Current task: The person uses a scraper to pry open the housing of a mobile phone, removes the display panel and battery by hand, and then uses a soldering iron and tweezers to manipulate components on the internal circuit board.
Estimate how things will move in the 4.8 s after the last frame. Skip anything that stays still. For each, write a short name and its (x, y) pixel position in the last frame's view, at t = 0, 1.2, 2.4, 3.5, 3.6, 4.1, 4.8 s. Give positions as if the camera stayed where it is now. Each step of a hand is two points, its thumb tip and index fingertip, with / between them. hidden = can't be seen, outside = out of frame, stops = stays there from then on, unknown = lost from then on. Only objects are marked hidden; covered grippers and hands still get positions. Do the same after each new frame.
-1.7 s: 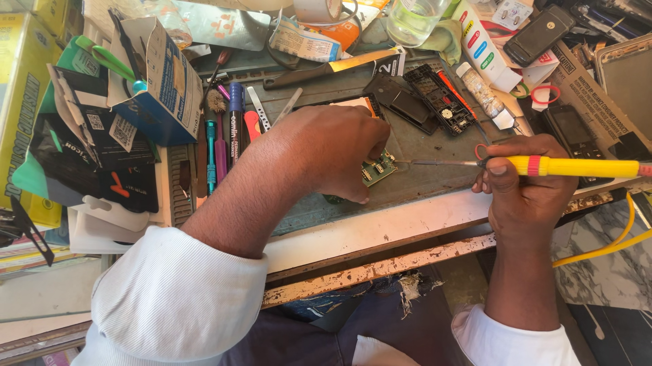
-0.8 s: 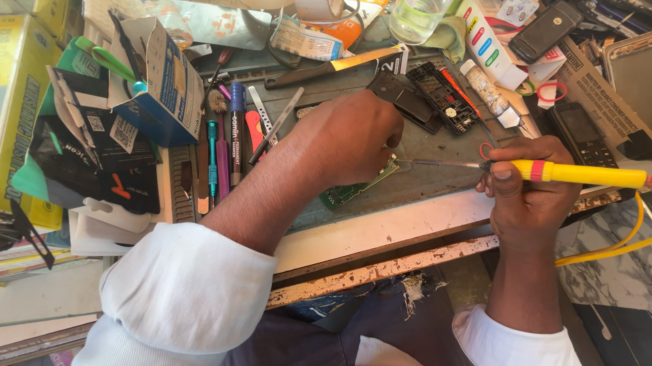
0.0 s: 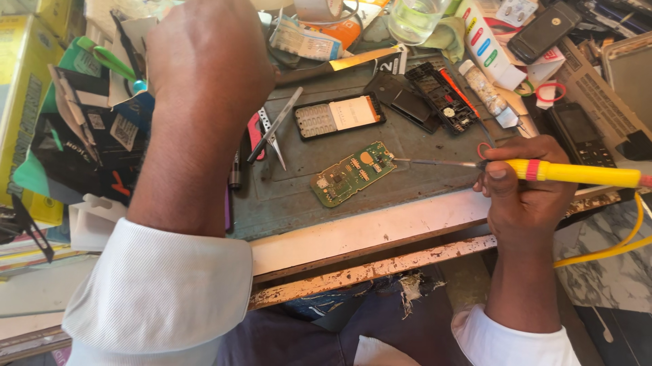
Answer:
metal tweezers: (275, 124) (275, 124) (409, 98) (397, 100) stops
left hand: (245, 53)/(240, 47) (323, 56)/(306, 42) (388, 105)/(406, 95) (390, 111)/(400, 102) (390, 110)/(400, 101) (384, 111)/(399, 103) (384, 110)/(401, 102)
right hand: (496, 168)/(496, 159) (494, 170)/(497, 160) (494, 171)/(495, 161) (493, 165)/(499, 162) (491, 167)/(499, 161) (486, 180)/(500, 164) (487, 177)/(501, 161)

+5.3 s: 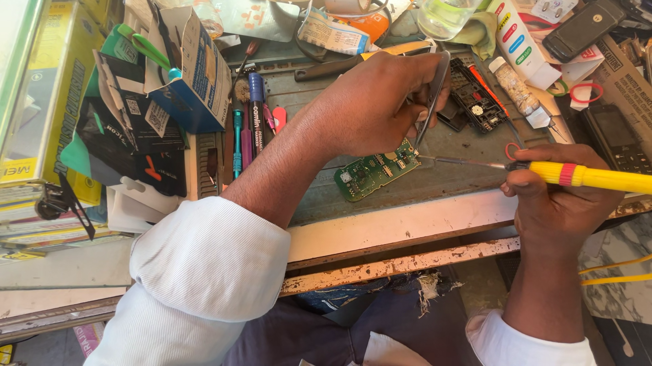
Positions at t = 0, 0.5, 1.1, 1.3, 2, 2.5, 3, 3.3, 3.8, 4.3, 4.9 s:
yellow soldering iron: (562, 174) (561, 177) (575, 187) (566, 190) (558, 197) (560, 181) (534, 187) stops
metal tweezers: (432, 100) (431, 99) (429, 96) (430, 96) (430, 97) (430, 97) (429, 92) (425, 86) stops
left hand: (411, 109)/(431, 99) (416, 110)/(433, 98) (414, 108)/(431, 97) (413, 108)/(432, 97) (413, 109)/(433, 98) (408, 111)/(432, 98) (416, 105)/(430, 94) (409, 99)/(426, 86) (403, 95)/(421, 84) stops
right hand: (515, 171)/(529, 157) (516, 174)/(525, 163) (531, 179)/(555, 161) (520, 182)/(541, 165) (511, 191)/(519, 179) (509, 190)/(513, 170) (486, 188)/(491, 175) stops

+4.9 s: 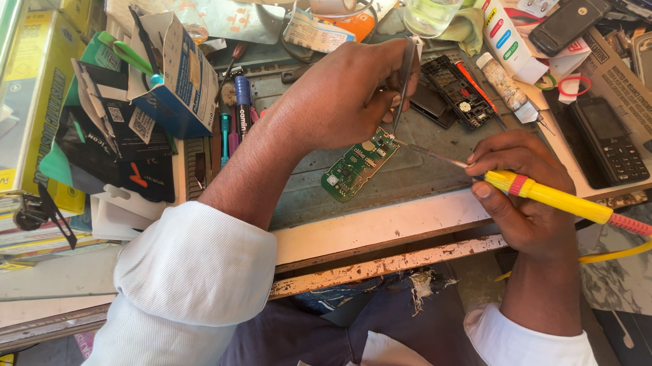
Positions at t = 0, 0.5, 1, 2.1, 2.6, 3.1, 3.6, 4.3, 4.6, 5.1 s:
yellow soldering iron: (517, 184) (515, 183) (528, 193) (525, 199) (526, 201) (528, 201) (570, 185) (532, 192) (531, 194) (526, 200)
metal tweezers: (403, 85) (400, 81) (409, 92) (410, 99) (409, 98) (411, 99) (409, 95) (411, 97) stops
left hand: (387, 98)/(403, 82) (385, 96)/(402, 82) (394, 106)/(408, 97) (392, 110)/(410, 102) (392, 109)/(411, 101) (398, 112)/(412, 102) (394, 109)/(408, 100) stops
right hand: (471, 186)/(476, 172) (470, 184)/(475, 172) (478, 188)/(484, 172) (472, 194)/(477, 172) (473, 191)/(476, 180) (476, 192)/(478, 180) (517, 185)/(508, 171) (480, 186)/(483, 173) (481, 187)/(482, 173) (475, 191)/(476, 181)

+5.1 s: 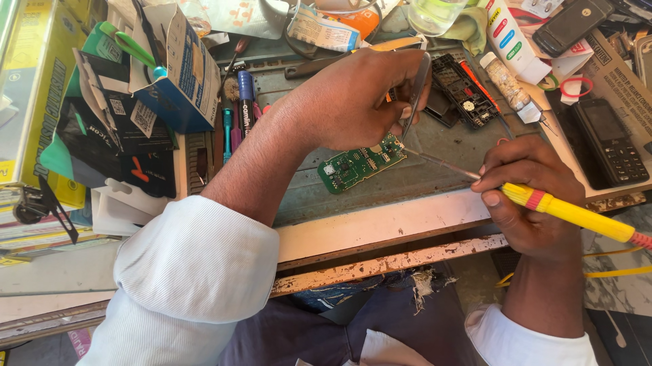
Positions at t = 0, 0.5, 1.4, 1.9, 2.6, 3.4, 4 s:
yellow soldering iron: (533, 199) (537, 195) (534, 198) (543, 177) (535, 190) stops
metal tweezers: (416, 98) (416, 95) (418, 98) (418, 98) (418, 78) (419, 89) (423, 92)
left hand: (397, 107)/(416, 99) (400, 108)/(416, 99) (400, 109)/(418, 100) (401, 109)/(418, 98) (399, 107)/(413, 85) (403, 104)/(417, 89) (399, 103)/(418, 83)
right hand: (481, 190)/(482, 180) (483, 187)/(483, 179) (482, 194)/(482, 185) (495, 184)/(520, 157) (482, 180)/(494, 169) stops

